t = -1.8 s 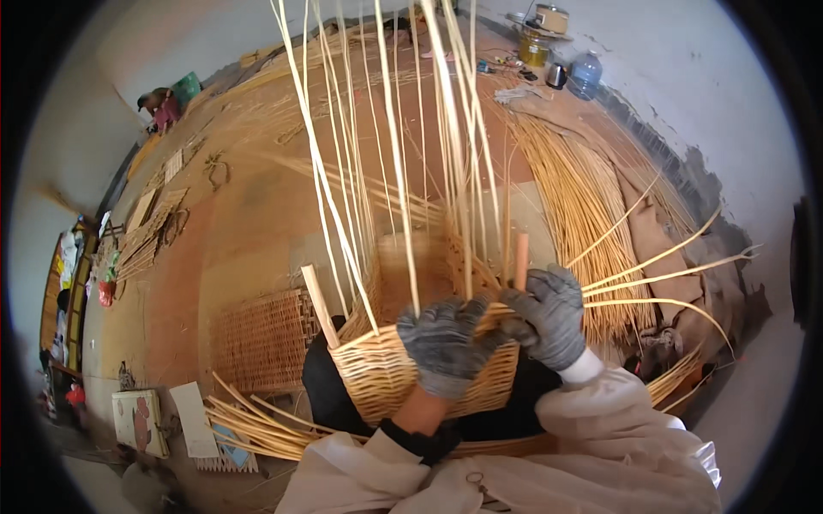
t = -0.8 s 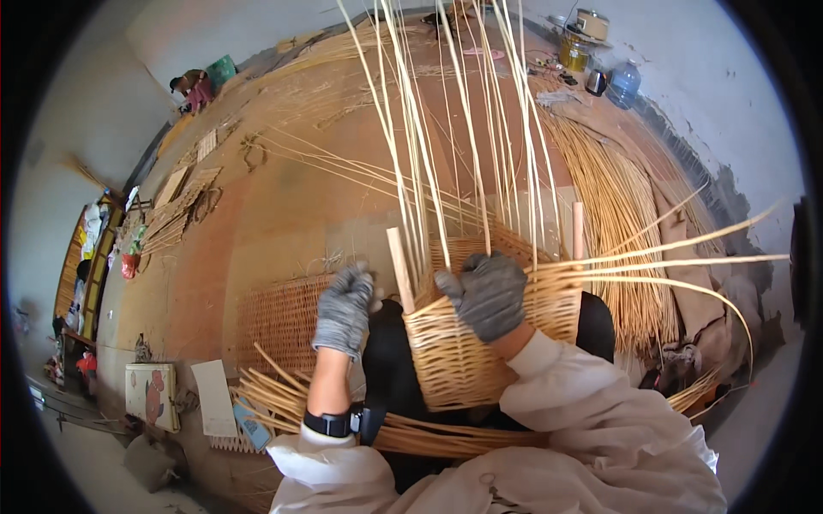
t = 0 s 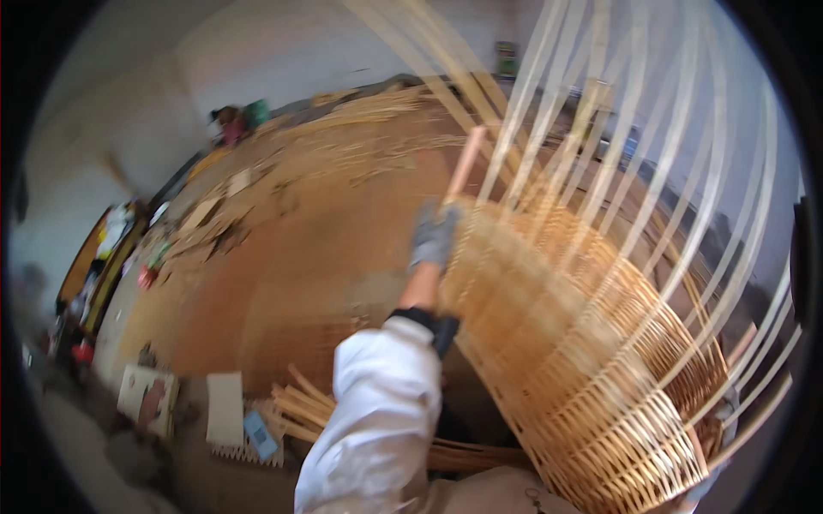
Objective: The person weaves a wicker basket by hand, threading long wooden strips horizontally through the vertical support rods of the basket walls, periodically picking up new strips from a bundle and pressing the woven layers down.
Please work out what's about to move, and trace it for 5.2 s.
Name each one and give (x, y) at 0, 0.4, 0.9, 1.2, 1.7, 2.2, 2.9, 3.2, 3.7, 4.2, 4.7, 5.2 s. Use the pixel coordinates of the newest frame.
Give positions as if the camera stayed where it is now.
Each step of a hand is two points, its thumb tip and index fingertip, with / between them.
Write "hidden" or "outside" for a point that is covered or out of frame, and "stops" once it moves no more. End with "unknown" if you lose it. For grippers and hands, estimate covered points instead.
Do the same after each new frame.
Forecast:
wicker basket: (585, 353) (534, 346) (462, 325) (464, 373) (465, 364) (475, 365) (475, 365) (475, 365) (475, 365) (475, 365) (475, 365) (481, 369)
small bundle of wicker strips: (450, 456) (450, 456) (450, 456) (450, 456) (450, 456) (450, 456) (420, 455) (400, 461) (467, 467) stops
long wicker strip: hidden hidden hidden hidden hidden hidden hidden hidden (545, 334) (614, 352) (667, 316) (643, 301)
left hand: (464, 211)/(437, 206) (324, 222)/(339, 226) (321, 313)/(312, 317) (349, 358)/(331, 367) (544, 327)/(527, 289) (526, 436)/(526, 395) (371, 435)/(373, 426) (364, 420)/(368, 411) (476, 380)/(485, 360) (490, 393)/(491, 391) (494, 396)/(499, 382) (510, 337)/(509, 326)
right hand: (702, 420)/(705, 403) (694, 443)/(722, 381) (596, 287)/(596, 284) (581, 330)/(582, 324) (575, 269)/(560, 273) (579, 364)/(577, 352) (537, 464)/(525, 455) (482, 483)/(457, 469) (528, 380)/(514, 361) (601, 351)/(590, 361) (655, 316)/(649, 320) (644, 310)/(637, 310)

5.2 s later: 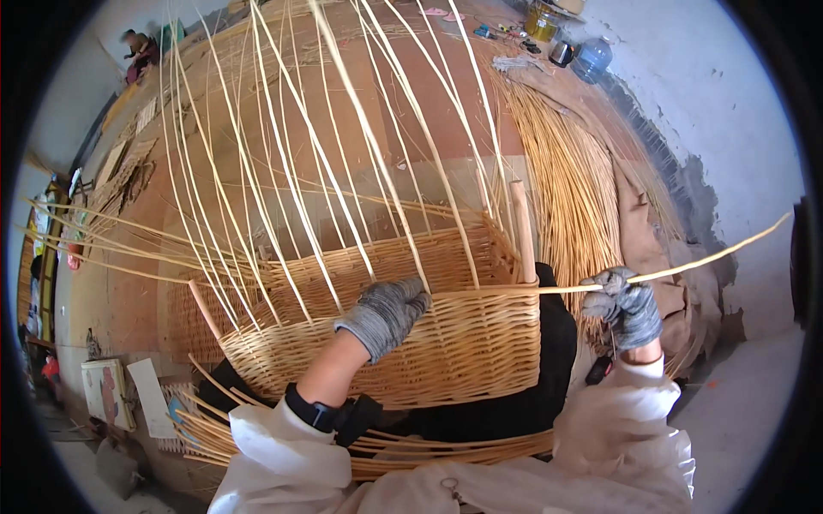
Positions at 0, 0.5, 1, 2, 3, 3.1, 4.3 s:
wicker basket: (392, 321) (393, 315) (384, 320) (393, 318) (380, 327) (367, 333) (387, 324)
long wicker strip: (624, 281) (651, 265) (602, 197) (611, 255) (681, 288) (346, 277) (643, 181)
left hand: (421, 301)/(421, 280) (509, 290)/(490, 280) (513, 290)/(484, 284) (527, 292)/(515, 273) (615, 336)/(605, 322) (459, 296)/(474, 303) (455, 295)/(446, 261)
right hand: (624, 294)/(611, 286) (628, 265)/(617, 264) (588, 187)/(574, 186) (589, 251)/(577, 255) (513, 254)/(518, 244) (514, 257)/(516, 245) (558, 219)/(549, 218)

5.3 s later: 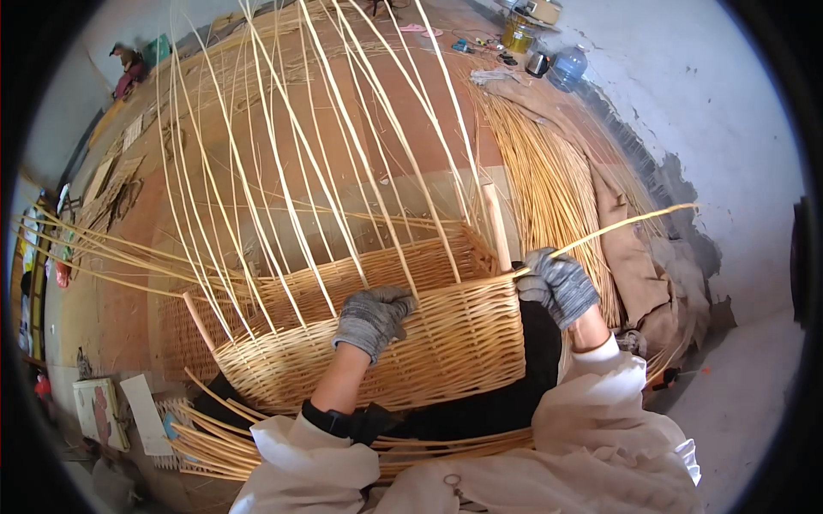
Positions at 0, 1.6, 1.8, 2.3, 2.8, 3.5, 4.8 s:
wicker basket: (375, 332) (383, 315) (394, 315) (387, 317) (365, 331) (355, 349) (387, 323)
long wicker strip: (559, 253) (569, 231) (578, 235) (628, 250) (652, 341) (274, 284) (310, 311)
left hand: (415, 302)/(407, 295) (468, 280)/(443, 287) (487, 281)/(456, 250) (509, 289)/(498, 271) (592, 329)/(584, 286) (424, 277)/(438, 294) (362, 445)/(357, 435)
right hand: (538, 254)/(532, 257) (547, 219)/(545, 224) (566, 235)/(559, 242) (576, 250)/(565, 255) (603, 304)/(600, 279) (495, 255)/(492, 242) (565, 237)/(558, 226)

